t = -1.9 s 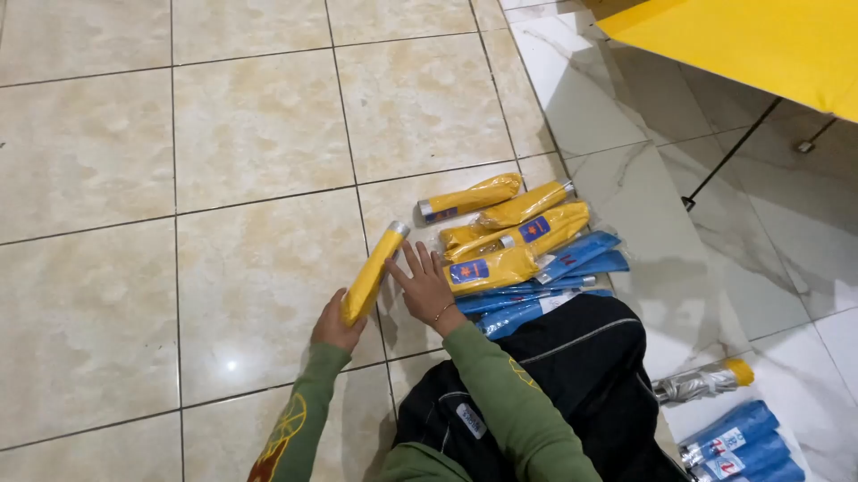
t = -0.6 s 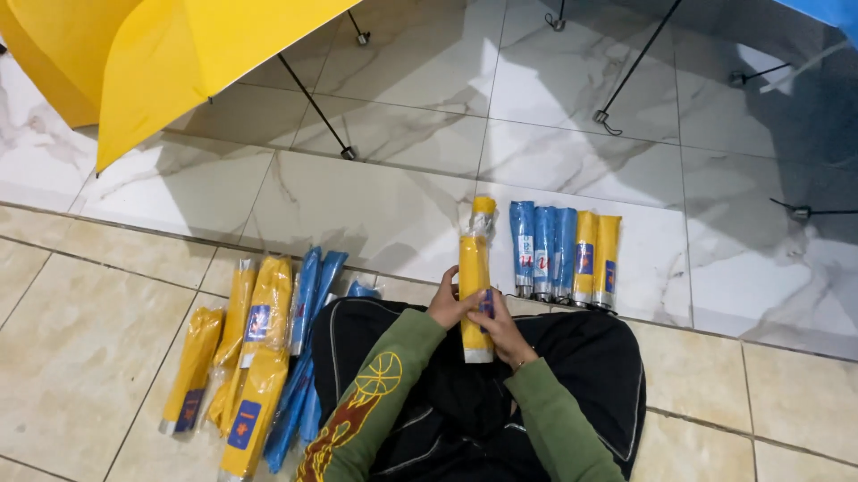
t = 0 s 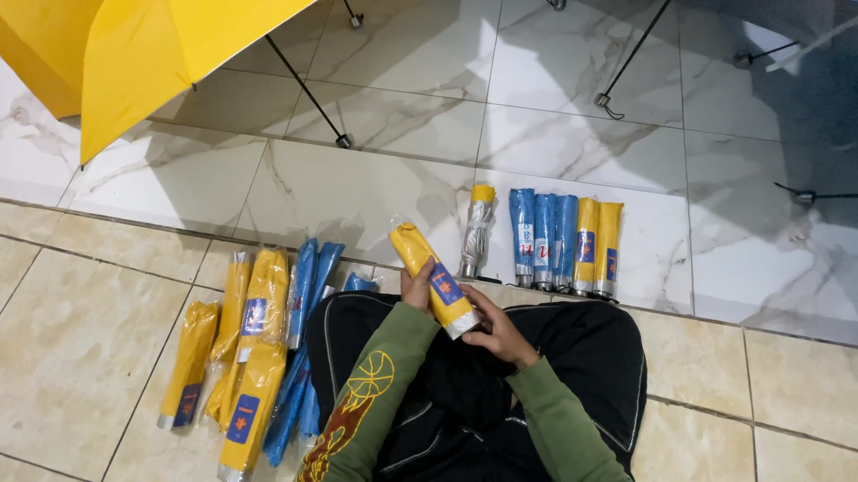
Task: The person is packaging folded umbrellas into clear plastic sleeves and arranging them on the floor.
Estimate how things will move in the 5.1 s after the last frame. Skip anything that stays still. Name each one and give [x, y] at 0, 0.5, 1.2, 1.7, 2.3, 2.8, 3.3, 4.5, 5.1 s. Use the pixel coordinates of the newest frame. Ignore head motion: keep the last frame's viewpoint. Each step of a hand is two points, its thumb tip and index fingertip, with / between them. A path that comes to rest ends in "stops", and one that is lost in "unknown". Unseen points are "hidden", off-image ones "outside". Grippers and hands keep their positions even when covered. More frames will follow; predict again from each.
yellow fabric umbrella cover: [434, 278] [457, 272] [444, 275] [475, 294] [553, 289] [510, 291] [501, 271] [448, 258] [470, 264]
clear plastic sleeve: [430, 272] [453, 265] [437, 268] [429, 265] [404, 252] [388, 214] [415, 220] stops
left hand: [433, 255]/[422, 262] [468, 252]/[441, 253] [447, 250]/[417, 253] [427, 246]/[400, 256] [388, 238]/[372, 256] [408, 222]/[376, 222] [492, 299]/[475, 259] [456, 250]/[448, 248] [473, 250]/[473, 251]
right hand: [459, 339]/[460, 283] [475, 308]/[479, 289] [493, 303]/[490, 301] [523, 316]/[533, 318] [618, 310]/[616, 315] [556, 303]/[564, 299] [528, 286]/[537, 286] [474, 307]/[481, 290] [474, 296]/[486, 268]

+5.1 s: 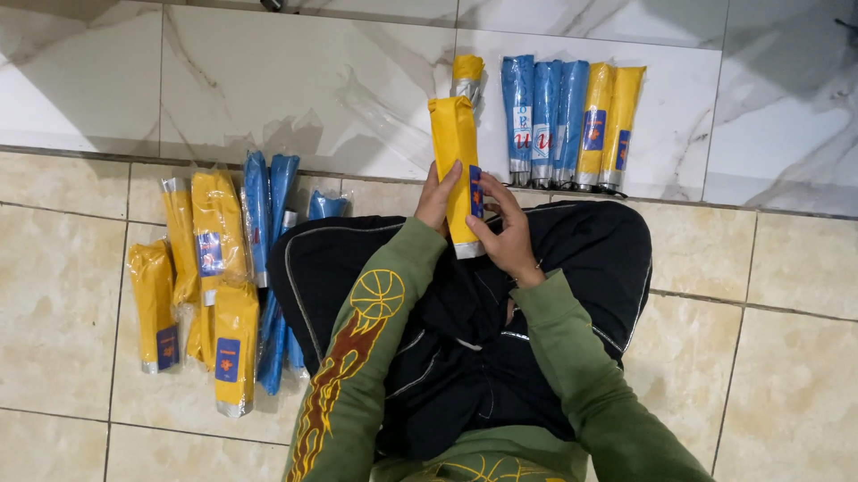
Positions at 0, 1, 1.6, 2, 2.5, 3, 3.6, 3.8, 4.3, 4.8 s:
yellow fabric umbrella cover: [459, 174] [456, 175] [454, 171] [456, 176] [455, 177] [454, 176] [452, 175] [451, 176] [434, 170] [436, 171]
left hand: [462, 157]/[460, 154] [487, 191]/[466, 167] [489, 188]/[462, 163] [488, 190]/[465, 166] [486, 192]/[463, 167] [483, 180]/[461, 163] [479, 178]/[454, 158] [481, 180]/[453, 160] [467, 165]/[438, 155] [467, 166]/[441, 156]
right hand: [466, 217]/[479, 180] [469, 213]/[479, 191] [477, 205]/[488, 189] [478, 206]/[489, 192] [478, 206]/[487, 191] [474, 207]/[485, 186] [470, 210]/[478, 189] [473, 209]/[478, 189] [479, 196]/[473, 187] [477, 194]/[470, 186]

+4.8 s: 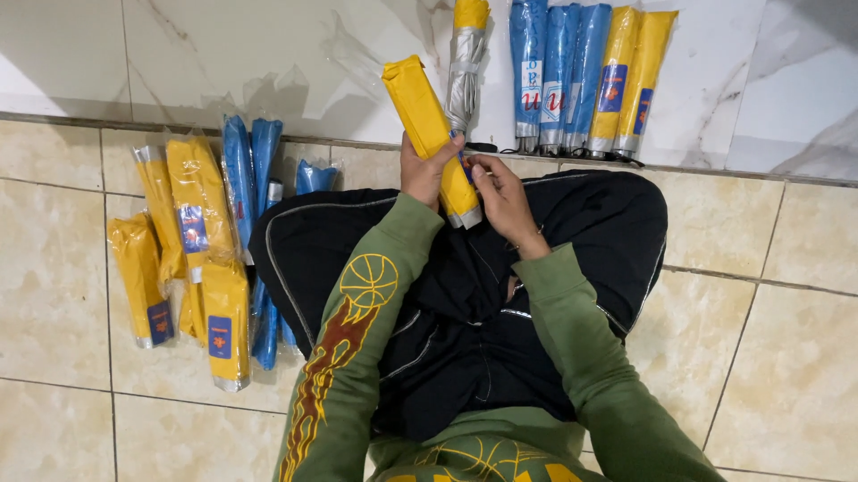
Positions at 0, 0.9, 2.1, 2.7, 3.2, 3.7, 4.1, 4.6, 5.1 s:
yellow fabric umbrella cover: [432, 141] [438, 144] [443, 145] [446, 147] [449, 148] [448, 144] [456, 143] [469, 143] [505, 143]
left hand: [467, 135]/[438, 123] [474, 138]/[447, 127] [477, 141]/[451, 131] [479, 146]/[454, 134] [482, 146]/[459, 135] [488, 146]/[460, 133] [491, 152]/[465, 137] [495, 159]/[481, 143] [467, 134]/[449, 127]
right hand: [478, 167]/[470, 157] [467, 175]/[467, 159] [463, 177]/[469, 154] [460, 181]/[468, 155] [462, 181]/[472, 152] [443, 194]/[477, 140] [449, 198]/[487, 134] [452, 200]/[485, 139] [483, 174]/[519, 127]

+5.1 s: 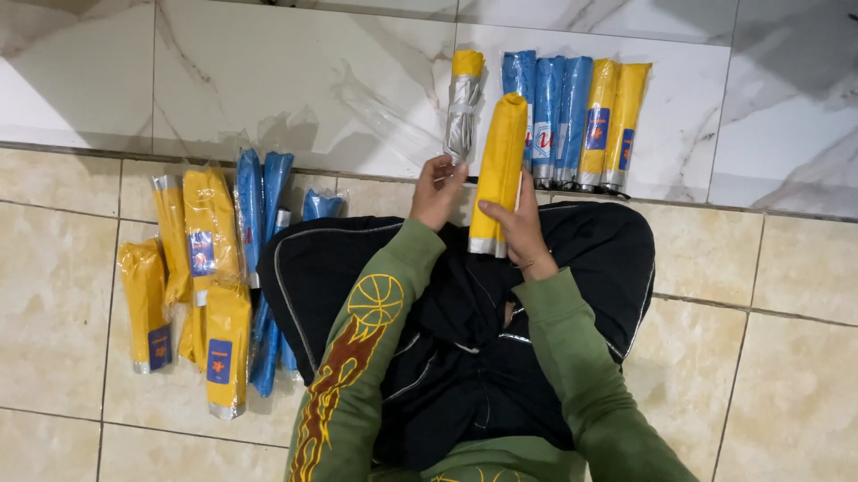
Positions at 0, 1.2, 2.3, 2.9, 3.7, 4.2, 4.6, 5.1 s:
yellow fabric umbrella cover: [500, 174] [435, 110] [398, 128] [395, 189] [398, 159] [419, 143] [435, 142] [439, 139]
folded silver and yellow umbrella: [463, 110] [463, 110] [482, 116] [491, 285] [482, 289] stops
left hand: [465, 166]/[449, 160] [468, 123]/[454, 117] [399, 109]/[409, 114] [404, 172]/[407, 173] [421, 164]/[430, 164] [458, 178]/[449, 167] [464, 183]/[450, 166] [472, 182]/[454, 162]
right hand: [480, 202]/[513, 160] [445, 174]/[468, 99] [482, 139]/[475, 136] [489, 275]/[476, 257] [465, 284]/[461, 248] [458, 282]/[458, 230] [458, 279]/[465, 215] [457, 278]/[470, 210]

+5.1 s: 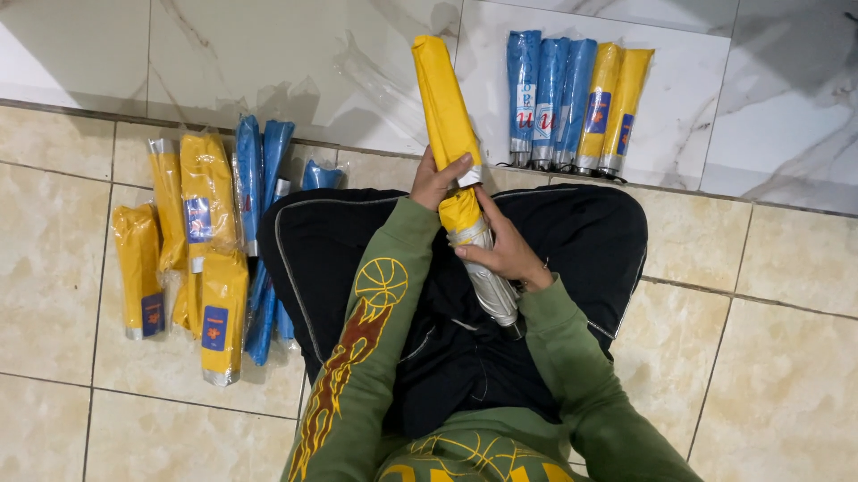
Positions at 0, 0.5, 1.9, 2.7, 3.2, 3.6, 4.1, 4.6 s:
yellow fabric umbrella cover: [446, 112] [479, 120] [459, 133] [462, 140] [482, 122] [477, 121] [457, 112] [474, 113]
folded silver and yellow umbrella: [480, 258] [486, 253] [486, 252] [498, 248] [493, 243] stops
left hand: [478, 156]/[459, 137] [488, 176]/[451, 134] [470, 164]/[463, 154] [465, 183]/[484, 166] [464, 175]/[485, 163] [469, 174]/[487, 164] [469, 174]/[490, 162] [469, 175]/[494, 164]
right hand: [459, 251]/[475, 185] [462, 240]/[481, 181] [469, 240]/[475, 178] [483, 219]/[475, 185] [490, 196]/[493, 169] [492, 201]/[495, 170] [490, 200]/[504, 174] [489, 199]/[502, 178]

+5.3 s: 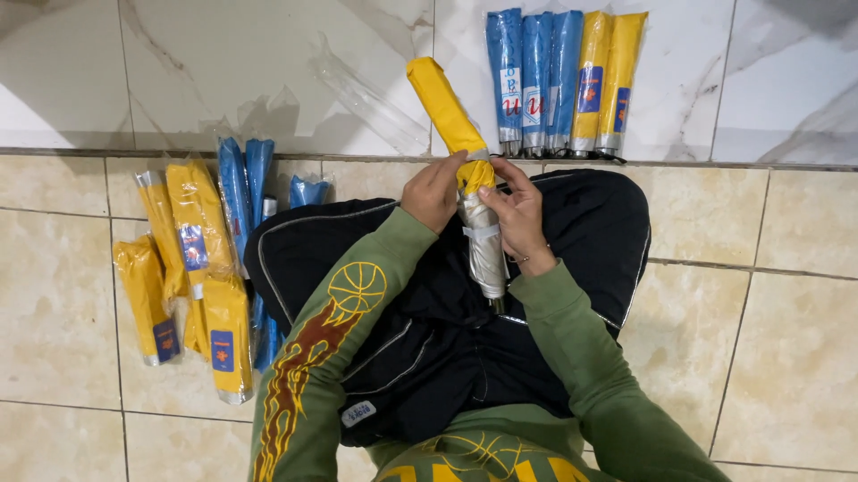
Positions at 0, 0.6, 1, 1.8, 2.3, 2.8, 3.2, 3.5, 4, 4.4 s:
yellow fabric umbrella cover: [446, 110] [442, 124] [463, 130] [429, 123] [428, 122] [380, 105] [404, 109] [383, 105] [383, 96] [426, 86]
folded silver and yellow umbrella: [483, 233] [485, 234] [485, 234] [488, 239] [489, 245] [462, 219] [472, 230] [458, 222] [455, 214] [472, 216]
left hand: [452, 173]/[466, 153] [459, 178]/[470, 169] [460, 176]/[469, 162] [443, 150]/[427, 152] [481, 173]/[469, 159] [454, 153]/[431, 136] [460, 164]/[449, 148] [453, 157]/[435, 142] [447, 153]/[437, 146] [479, 157]/[467, 144]
right hand: [479, 188]/[495, 158] [479, 188]/[496, 157] [477, 187]/[484, 168] [474, 192]/[486, 175] [477, 188]/[490, 178] [459, 239]/[468, 196] [480, 220]/[455, 218] [451, 242]/[465, 202] [456, 247]/[469, 213] [484, 239]/[476, 219]

